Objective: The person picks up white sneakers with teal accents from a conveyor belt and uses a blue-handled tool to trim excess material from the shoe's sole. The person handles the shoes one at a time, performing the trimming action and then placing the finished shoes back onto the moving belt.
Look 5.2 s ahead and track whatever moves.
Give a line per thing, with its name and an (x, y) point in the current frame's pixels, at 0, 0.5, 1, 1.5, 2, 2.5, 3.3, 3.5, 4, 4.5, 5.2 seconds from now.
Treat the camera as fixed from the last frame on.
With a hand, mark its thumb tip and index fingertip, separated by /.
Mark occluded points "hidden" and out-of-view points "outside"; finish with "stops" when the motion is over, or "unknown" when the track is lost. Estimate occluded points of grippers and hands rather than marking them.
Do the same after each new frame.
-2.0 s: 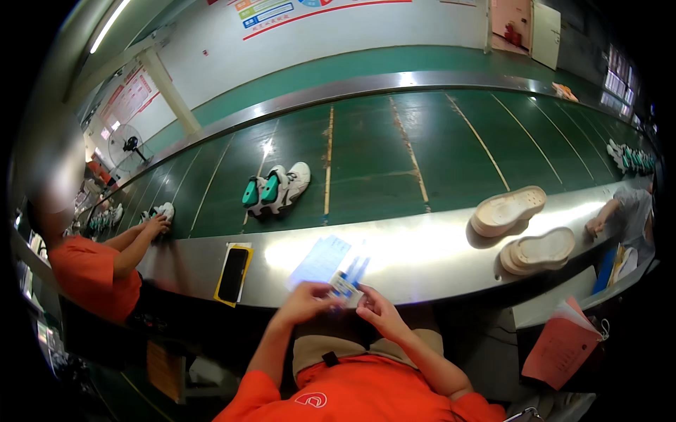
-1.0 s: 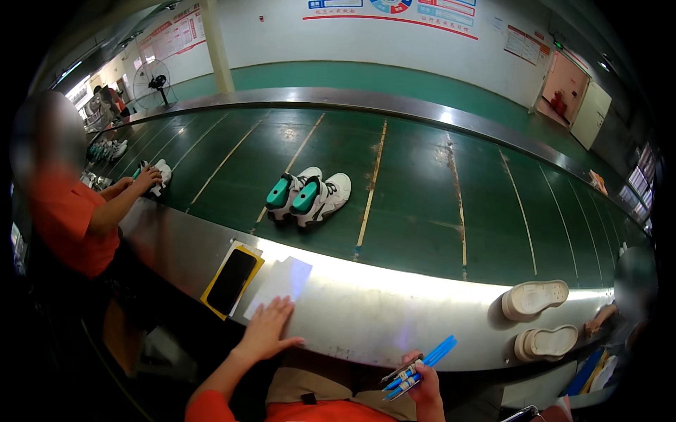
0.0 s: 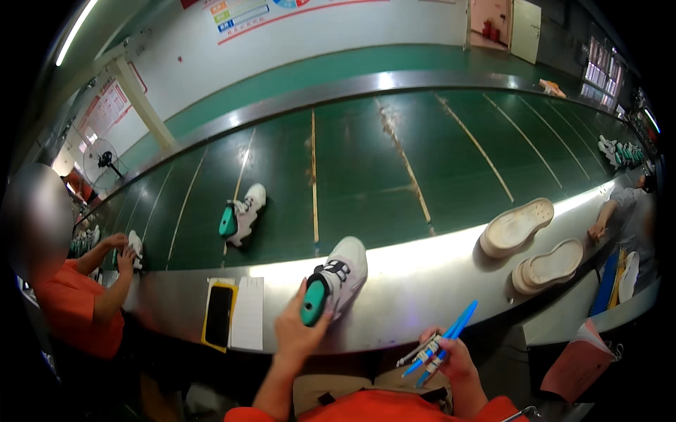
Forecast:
bunch of blue pen compass tools: (435, 350) (443, 336) (471, 313) (446, 329) (445, 328) (452, 315) (466, 332) (461, 333) (472, 349) (454, 353) (449, 350)
white sneaker with teal last: (335, 280) (352, 292) (373, 322) (382, 320) (384, 322) (391, 325) (365, 309) (365, 309) (375, 327) (377, 321) (375, 319)
left hand: (329, 312)/(304, 279) (336, 256)/(315, 247) (396, 312)/(385, 284) (404, 312)/(391, 281) (403, 313)/(392, 283) (407, 313)/(398, 286) (354, 321)/(329, 281) (385, 375)/(395, 374) (388, 366)/(388, 317) (393, 363)/(387, 301) (393, 361)/(384, 295)
right hand: (442, 339)/(423, 338) (450, 322)/(441, 321) (463, 315)/(474, 293) (429, 344)/(469, 326) (427, 335)/(473, 328) (437, 331)/(469, 309) (485, 308)/(471, 318) (480, 305)/(464, 321) (495, 339)/(475, 341) (466, 363)/(447, 351) (463, 364)/(445, 348)

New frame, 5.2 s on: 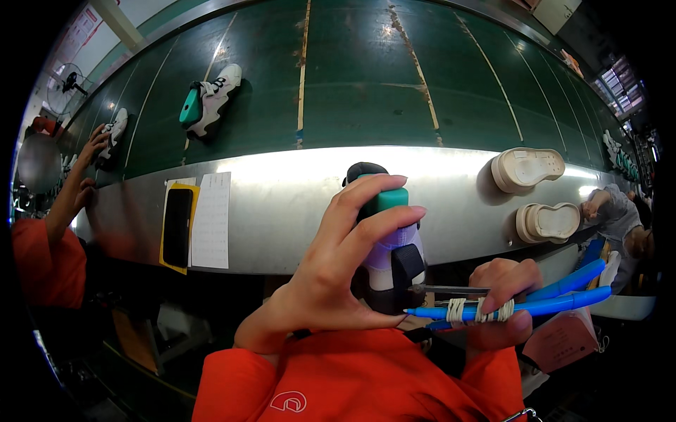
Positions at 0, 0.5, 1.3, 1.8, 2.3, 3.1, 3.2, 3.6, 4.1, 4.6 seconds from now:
bunch of blue pen compass tools: (501, 305) (506, 306) (541, 226) (466, 253) (463, 234) (462, 232) (461, 231) (460, 236) (473, 240) (484, 238)
white sneaker with teal last: (388, 243) (391, 242) (380, 197) (367, 255) (378, 109) (382, 83) stops
white sneaker with teal last: (210, 101) (210, 101) (210, 101) (210, 101) (210, 101) (213, 95) (221, 97) (317, 191) (342, 198) (353, 227)
left hand: (411, 306)/(423, 213) (412, 304)/(427, 211) (401, 252)/(397, 133) (369, 309)/(393, 331) (401, 163)/(401, 121) (214, 120)/(192, 94) (223, 120)/(199, 92) (308, 242)/(274, 182) (320, 145)/(304, 147) (385, 202)/(356, 166)
right hand: (523, 329)/(490, 300) (521, 326)/(494, 303) (538, 225)/(511, 210) (483, 237)/(470, 243) (481, 224)/(467, 227) (474, 222)/(460, 225) (474, 221)/(461, 224) (475, 223)/(460, 226) (491, 230)/(477, 228) (483, 236)/(496, 221)

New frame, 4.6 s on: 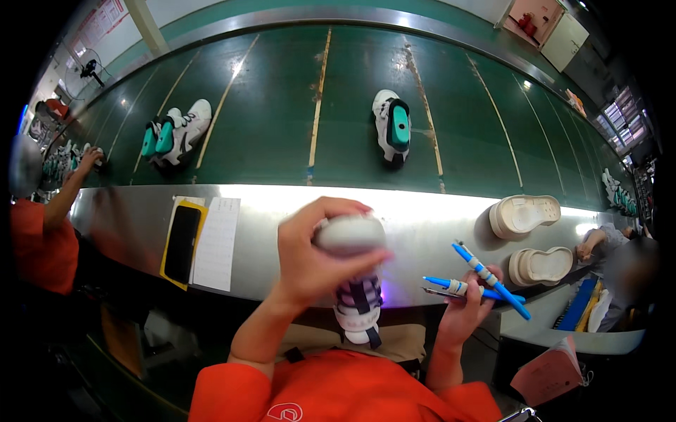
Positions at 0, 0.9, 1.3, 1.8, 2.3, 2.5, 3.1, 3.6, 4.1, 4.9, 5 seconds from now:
bunch of blue pen compass tools: (475, 283) (475, 330) (513, 330) (466, 309) (465, 313) (471, 321) (475, 373) (470, 372) (470, 372) (512, 299) (491, 300)
white sneaker with teal last: (354, 269) (393, 283) (395, 278) (351, 274) (356, 283) (360, 293) (371, 308) (369, 310) (368, 308) (361, 310) (362, 295)
left hand: (385, 250)/(361, 215) (421, 283)/(412, 249) (420, 273)/(409, 239) (363, 222)/(335, 203) (359, 339)/(378, 358) (360, 340)/(378, 332) (390, 355)/(408, 295) (391, 354)/(410, 294) (390, 347)/(409, 287) (381, 347)/(401, 341) (369, 342)/(389, 360)
right hand: (475, 281)/(488, 266) (459, 338)/(504, 346) (508, 340)/(534, 339) (488, 298)/(466, 301) (489, 295)/(465, 304) (499, 315)/(471, 315) (499, 397)/(465, 369) (493, 396)/(464, 369) (486, 403)/(463, 371) (552, 289)/(524, 288) (520, 286)/(498, 289)

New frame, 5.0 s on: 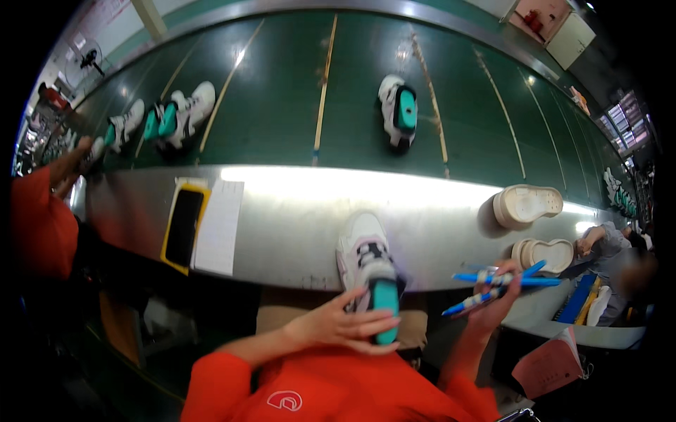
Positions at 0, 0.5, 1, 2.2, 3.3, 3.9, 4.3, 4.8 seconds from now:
bunch of blue pen compass tools: (494, 286) (460, 281) (360, 264) (303, 220) (345, 224) (338, 220) (360, 273) (393, 292)
white sneaker with teal last: (399, 112) (399, 112) (399, 112) (487, 122) (579, 166) stops
white sneaker with teal last: (371, 274) (379, 126) (384, 110) (461, 103) (559, 159) stops
left hand: (373, 326)/(394, 344) (376, 182)/(379, 146) (346, 305)/(354, 285) (308, 229)/(312, 225) (344, 239)/(348, 238) (342, 227)/(347, 224) (366, 290)/(369, 286) (385, 314)/(389, 314)
right hand: (523, 274)/(501, 275) (475, 268)/(457, 273) (348, 279)/(346, 279) (450, 102)/(454, 98) (560, 126)/(576, 124) outside (409, 359)/(439, 323) (399, 290)/(395, 272)

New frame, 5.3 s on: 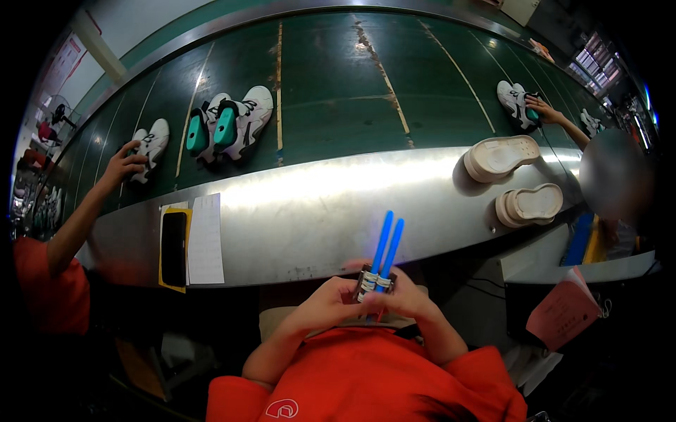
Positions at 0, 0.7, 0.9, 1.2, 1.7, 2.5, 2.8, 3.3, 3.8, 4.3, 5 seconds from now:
bunch of blue pen compass tools: (378, 269) (404, 276) (405, 270) (407, 270) (423, 259) (441, 253) (469, 234) (436, 240) (449, 225) (478, 226) (452, 251)
white sneaker with teal last: (243, 123) (243, 123) (245, 118) (260, 130) (333, 200) (335, 206) (357, 230) (357, 229) (363, 232) (342, 196) (346, 241)
left hand: (377, 308)/(383, 303) (250, 157)/(221, 147) (252, 143)/(223, 133) (256, 155)/(237, 148) (314, 237)/(287, 201) (347, 172)/(318, 140) (379, 217)/(368, 182) (375, 218)/(367, 180) (380, 220)/(372, 181) (344, 153)/(322, 131) (359, 310)/(356, 304)
right hand: (366, 288)/(356, 264) (397, 265)/(393, 264) (399, 263)/(396, 264) (403, 261)/(403, 260) (420, 251)/(419, 251) (439, 244)/(440, 239) (478, 235)/(486, 219) (425, 257)/(471, 239) (436, 230)/(486, 216) (499, 217)/(490, 208) (468, 233)/(452, 241)

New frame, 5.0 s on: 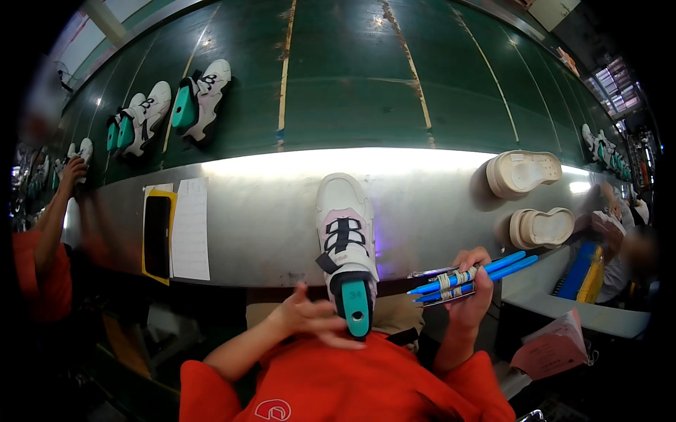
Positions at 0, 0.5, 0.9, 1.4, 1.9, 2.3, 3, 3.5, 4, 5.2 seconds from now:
bunch of blue pen compass tools: (465, 280) (503, 327) (484, 344) (483, 348) (486, 354) (491, 353) (517, 257) (427, 301) (328, 272) (300, 200)
white sneaker with teal last: (348, 251) (372, 263) (363, 263) (361, 269) (359, 272) (359, 259) (358, 257) (450, 129) (450, 129) (510, 89)
left hand: (354, 325)/(353, 328) (382, 319)/(409, 268) (385, 320)/(399, 250) (387, 318)/(400, 253) (387, 313)/(402, 246) (391, 297)/(402, 213) (374, 307)/(399, 320) (373, 310)/(388, 273) (334, 299)/(345, 290) (310, 221)/(322, 223)
right hand: (486, 264)/(465, 267) (538, 328)/(500, 312) (525, 373)/(486, 329) (513, 376)/(481, 337) (506, 381)/(482, 344) (496, 388)/(481, 338) (540, 244)/(529, 231) (422, 302)/(406, 299) (342, 277)/(338, 210) (483, 93)/(511, 64)

